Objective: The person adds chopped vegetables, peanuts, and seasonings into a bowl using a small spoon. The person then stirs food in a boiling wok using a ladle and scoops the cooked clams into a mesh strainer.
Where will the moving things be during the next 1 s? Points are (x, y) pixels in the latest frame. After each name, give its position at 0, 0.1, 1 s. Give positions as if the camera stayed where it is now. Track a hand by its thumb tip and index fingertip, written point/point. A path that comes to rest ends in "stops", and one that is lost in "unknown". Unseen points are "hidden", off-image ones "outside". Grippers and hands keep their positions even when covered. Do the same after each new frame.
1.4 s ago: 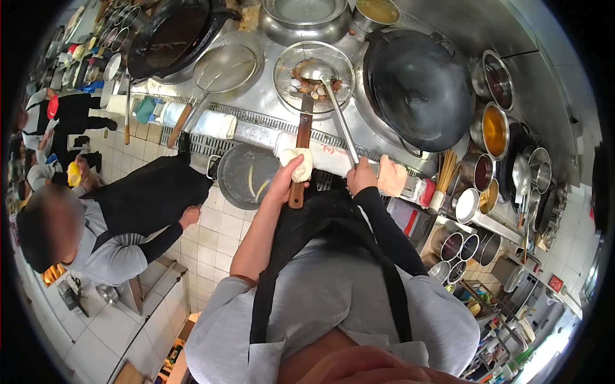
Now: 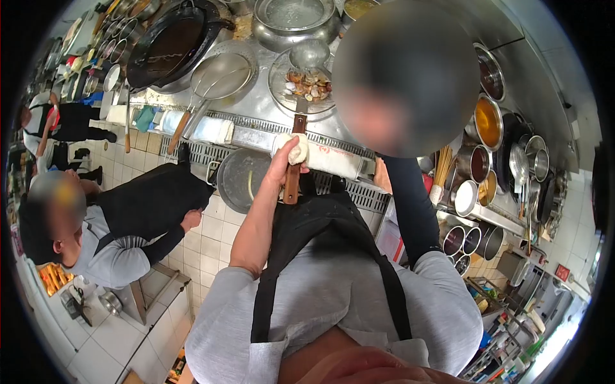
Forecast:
long steel ladle: (312, 58) (322, 66) (366, 20)
pile of cooked clams: (307, 85) (309, 89) (310, 71)
left hand: (296, 138)/(305, 144) (297, 136)/(305, 143) (296, 155)/(298, 153)
right hand: (358, 104)/(349, 109) (357, 127)/(356, 133) (378, 138)/(373, 132)

